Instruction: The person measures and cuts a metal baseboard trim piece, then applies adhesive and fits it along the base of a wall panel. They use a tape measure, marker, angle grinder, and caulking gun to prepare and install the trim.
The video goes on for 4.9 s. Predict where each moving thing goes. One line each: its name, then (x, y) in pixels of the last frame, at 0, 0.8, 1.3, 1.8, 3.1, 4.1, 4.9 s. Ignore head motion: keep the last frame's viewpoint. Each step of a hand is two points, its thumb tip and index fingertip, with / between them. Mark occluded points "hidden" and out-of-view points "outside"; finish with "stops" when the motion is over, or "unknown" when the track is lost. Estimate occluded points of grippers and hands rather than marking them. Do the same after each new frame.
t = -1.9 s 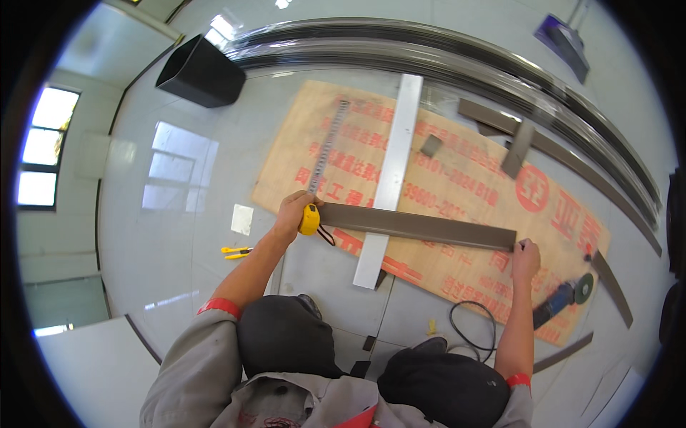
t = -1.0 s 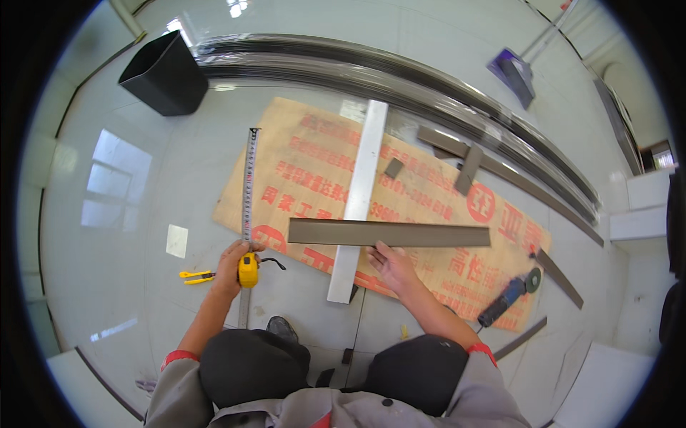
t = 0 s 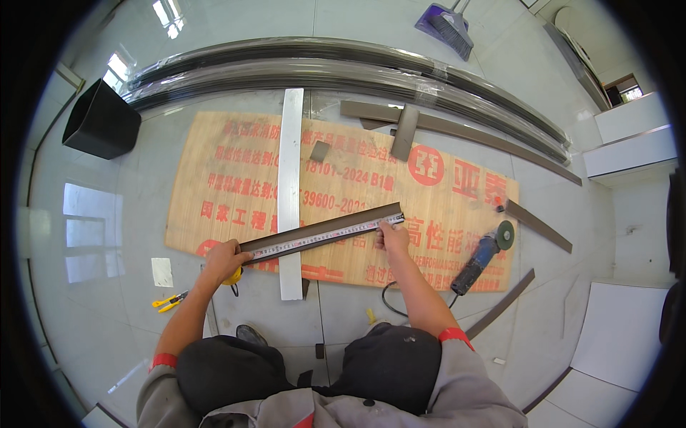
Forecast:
brown metal baseboard trim piece: (313, 233) (305, 234) (302, 235) stops
yellow-green marking pencil: hidden hidden hidden hidden (250, 396) (329, 230) (329, 230)
right hand: (382, 219)/(381, 229) outside/(252, 423) (279, 427)/(272, 420) (270, 426)/(267, 424) (245, 399)/(248, 392) (322, 235)/(324, 235) (321, 235)/(322, 235)

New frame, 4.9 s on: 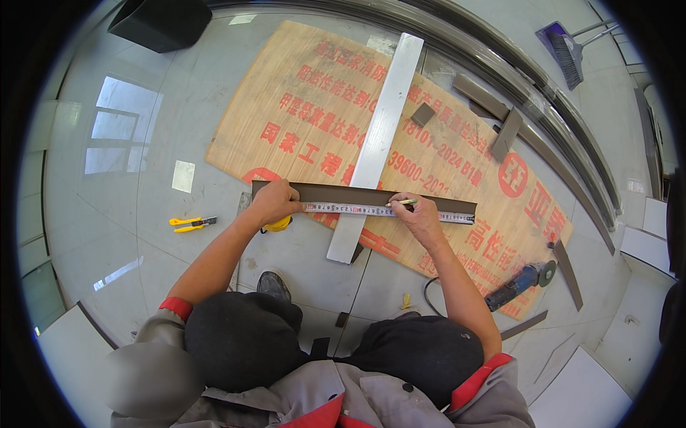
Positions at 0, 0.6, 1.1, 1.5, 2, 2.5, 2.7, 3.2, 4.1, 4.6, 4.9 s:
brown metal baseboard trim piece: (364, 198) (365, 197) (365, 198) (445, 133) (407, 201) (400, 200) (387, 200) stops
yellow tape measure: (278, 223) (278, 222) (277, 223) (264, 241) (215, 285) (188, 274) (179, 270) stops
yellow-green marking pencil: (403, 202) (403, 201) (395, 184) (467, 187) (395, 225) (413, 205) (419, 197) (427, 200) (416, 200) stops
steel try square: (243, 203) (243, 203) (243, 203) (243, 203) (243, 203) (243, 203) (243, 203) (283, 221) (378, 175) stops
left hand: (302, 208)/(292, 206) (302, 208)/(292, 206) (302, 206)/(293, 204) (291, 229)/(285, 225) (236, 276)/(238, 274) (196, 270)/(192, 260) (240, 256)/(227, 239) (287, 239)/(280, 235) (346, 221)/(363, 208) (350, 222)/(369, 208) (352, 222)/(368, 208)
right hand: (395, 205)/(393, 204) (394, 203)/(393, 202) (399, 196)/(397, 190) (451, 183)/(450, 177) (401, 218)/(399, 218) (422, 224)/(426, 198) (408, 226)/(412, 195) (418, 230)/(421, 202) (407, 229)/(410, 200) stops

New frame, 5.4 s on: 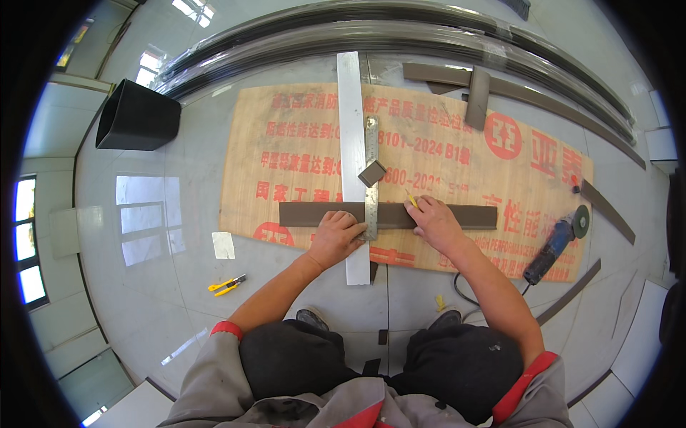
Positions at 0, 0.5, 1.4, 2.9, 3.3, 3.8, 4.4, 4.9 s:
yellow-green marking pencil: (413, 201) (415, 202) (407, 217) (399, 214) (398, 218) (393, 244) hidden hidden
steel try square: (371, 192) (371, 191) (371, 189) (372, 187) (372, 187) (373, 189) (360, 194) (254, 190)
left hand: (361, 243)/(367, 226) (360, 243)/(369, 220) (360, 241)/(372, 216) (364, 241)/(374, 217) (364, 242)/(374, 217) (364, 241)/(374, 218) (344, 248)/(345, 234) (282, 230)/(280, 204)
right hand: (417, 232)/(409, 204) (417, 232)/(409, 204) (395, 215)/(396, 203) (385, 214)/(386, 207) (383, 218)/(385, 212) (379, 248)/(383, 240) (410, 299)/(399, 277) outside

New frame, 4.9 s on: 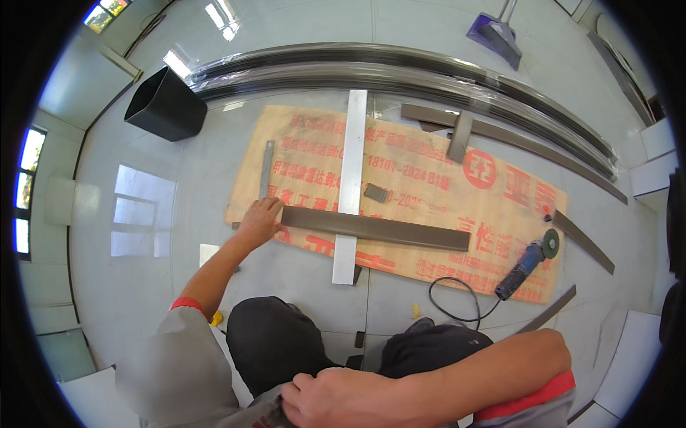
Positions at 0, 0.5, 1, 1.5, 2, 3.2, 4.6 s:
brown metal baseboard trim piece: (369, 227) (376, 231) (370, 236) (377, 225) (367, 222) (351, 219) (370, 223)
small square brown trim offcut: (375, 193) (375, 193) (379, 198) (503, 131) stops
blue angle grinder: (526, 264) (526, 264) (526, 264) (524, 259) (539, 227) (406, 216) (338, 232)
left hand: (280, 230)/(282, 207) (321, 241)/(324, 217) (307, 253)/(308, 226) (315, 240)/(319, 214) (354, 241)/(355, 201) (371, 288)/(384, 251) (329, 238)/(333, 213)
right hand: (314, 415)/(302, 401) (448, 227)/(449, 222) (384, 198)/(386, 189) (505, 270)/(519, 277) (522, 237)/(518, 237) (389, 236)/(398, 233) (325, 248)/(335, 244)

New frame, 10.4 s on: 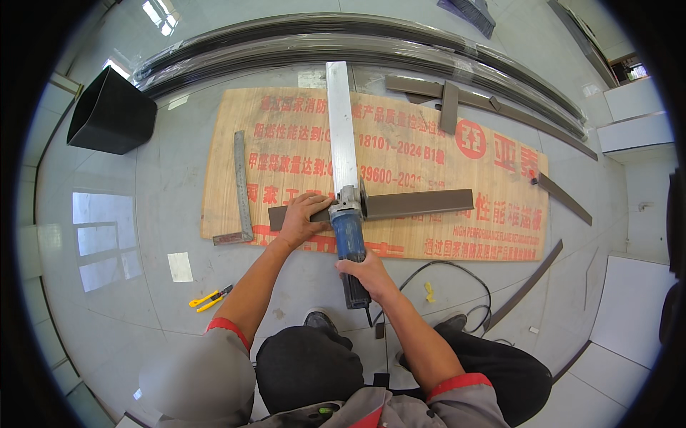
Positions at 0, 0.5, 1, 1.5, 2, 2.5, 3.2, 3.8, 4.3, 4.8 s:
blue angle grinder: (349, 242) (349, 248) (350, 246) (351, 254) (482, 151) (493, 196) (497, 214) (510, 207) (507, 215) (506, 222)
yellow utility knife: (210, 299) (210, 299) (210, 299) (210, 299) (210, 299) (210, 299) (210, 299) (210, 299) (213, 299) (280, 281)
left hand: (327, 228)/(330, 200) (327, 228)/(330, 200) (328, 227)/(330, 200) (328, 226)/(329, 199) (328, 227)/(328, 199) (464, 270)/(486, 231) (460, 257)/(480, 244) (257, 215)/(247, 205) (229, 307)/(214, 293) (283, 295)/(273, 283)
right hand: (338, 264)/(344, 258) (337, 269)/(345, 263) (338, 268)/(345, 260) (340, 277)/(347, 268) (467, 181)/(470, 176) (482, 201)/(468, 204) (481, 215)/(473, 217) (497, 220)/(509, 219) (506, 234)/(520, 225) (465, 264)/(465, 253)

